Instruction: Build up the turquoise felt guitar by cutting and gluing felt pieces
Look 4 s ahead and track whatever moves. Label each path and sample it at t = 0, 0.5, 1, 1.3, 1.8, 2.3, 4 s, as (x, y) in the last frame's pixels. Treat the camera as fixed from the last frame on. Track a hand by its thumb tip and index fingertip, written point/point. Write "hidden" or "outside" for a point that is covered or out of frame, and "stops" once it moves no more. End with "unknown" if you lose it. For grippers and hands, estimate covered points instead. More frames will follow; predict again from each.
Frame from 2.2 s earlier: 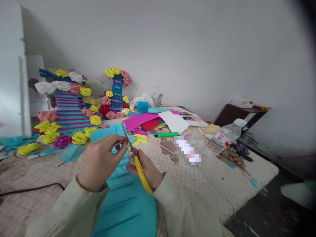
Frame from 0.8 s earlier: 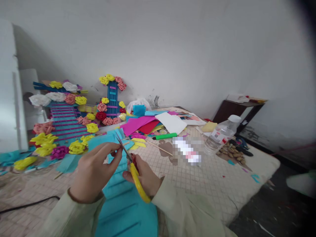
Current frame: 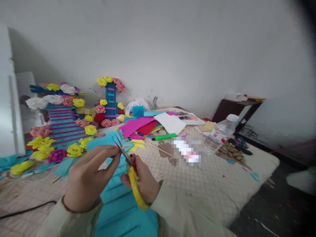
left hand: (119, 155)/(120, 156) (119, 155)/(120, 154) (122, 152)/(125, 155) (122, 154)/(125, 156) (121, 152)/(123, 150) (123, 159)/(120, 160) (120, 160)/(122, 160)
right hand: (120, 179)/(128, 167) (118, 179)/(127, 169) (124, 177)/(129, 168) (130, 180)/(131, 172) (130, 180)/(133, 170) (122, 185)/(127, 172) (121, 185)/(125, 171)

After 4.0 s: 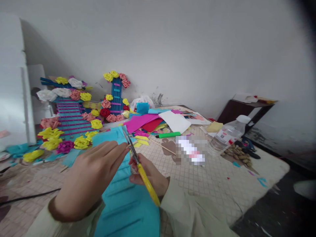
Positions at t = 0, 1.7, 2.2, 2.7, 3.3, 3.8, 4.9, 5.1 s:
scissors with yellow and red handles: (138, 164) (144, 169) (152, 181) (146, 168) (139, 165) (138, 165) (138, 169) (138, 168)
short wooden stick: (129, 147) (140, 160) hidden hidden (128, 148) stops
left hand: (127, 155)/(128, 155) (131, 168)/(133, 164) unknown
right hand: (127, 179)/(130, 166) (134, 179)/(138, 161) (147, 172)/(150, 162) (139, 170)/(142, 154) (127, 178)/(132, 165) (126, 183)/(130, 167) (133, 187)/(135, 175) (133, 185)/(135, 173)

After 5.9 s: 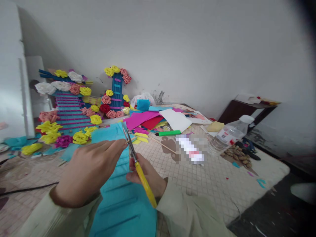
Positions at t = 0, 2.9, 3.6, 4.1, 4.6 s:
right hand: (123, 178)/(132, 168) (127, 182)/(135, 175) (125, 178)/(135, 171) (126, 179)/(134, 172) (131, 179)/(139, 174)

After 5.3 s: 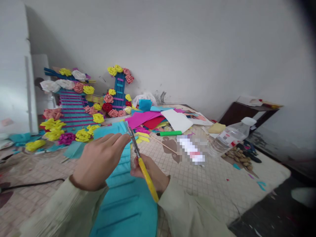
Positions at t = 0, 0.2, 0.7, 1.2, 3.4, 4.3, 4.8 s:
scissors with yellow and red handles: (139, 158) (140, 159) (139, 159) (143, 163) (139, 163) stops
short wooden stick: (130, 136) (131, 136) (130, 137) (133, 146) (132, 144) (132, 140) (132, 141)
left hand: (124, 143)/(128, 142) (124, 144)/(128, 143) (122, 143)/(126, 143) (131, 152)/(131, 150) (129, 151)/(124, 155) (131, 148)/(130, 145) (127, 152)/(128, 151)
right hand: (130, 173)/(140, 168) (131, 175)/(140, 170) (132, 177)/(140, 172) (136, 171)/(140, 160) (129, 179)/(134, 170) (131, 177)/(138, 168) (127, 178)/(133, 167)

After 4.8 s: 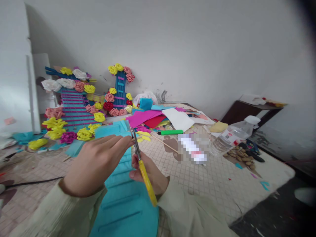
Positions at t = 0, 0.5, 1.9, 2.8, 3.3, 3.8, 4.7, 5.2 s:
scissors with yellow and red handles: (140, 160) (139, 160) (141, 158) (140, 159) (139, 158) (154, 144) (156, 152) (162, 155)
short wooden stick: (133, 140) hidden (131, 139) (132, 137) (131, 138) (118, 125) (125, 152) (128, 163)
right hand: (129, 176)/(135, 166) (132, 176)/(138, 169) (137, 175)/(141, 169) (129, 174)/(135, 164) (127, 175)/(133, 163) (153, 152)/(154, 146) (157, 143)/(155, 149) (128, 164)/(130, 164)

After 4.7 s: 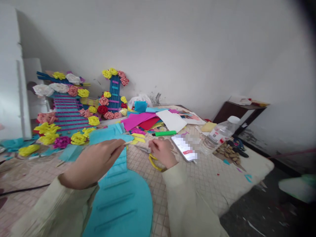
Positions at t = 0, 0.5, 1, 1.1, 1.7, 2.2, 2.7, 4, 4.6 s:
short wooden stick: (120, 154) (123, 164) (122, 168) (122, 168) hidden hidden hidden hidden (118, 165)
right hand: (150, 144)/(149, 150) (123, 166)/(125, 165) (121, 171)/(126, 171) (122, 171)/(125, 171) (120, 168)/(123, 167) (121, 168)/(124, 168) (123, 168)/(126, 168) (125, 159)/(127, 164) (122, 164)/(124, 174)

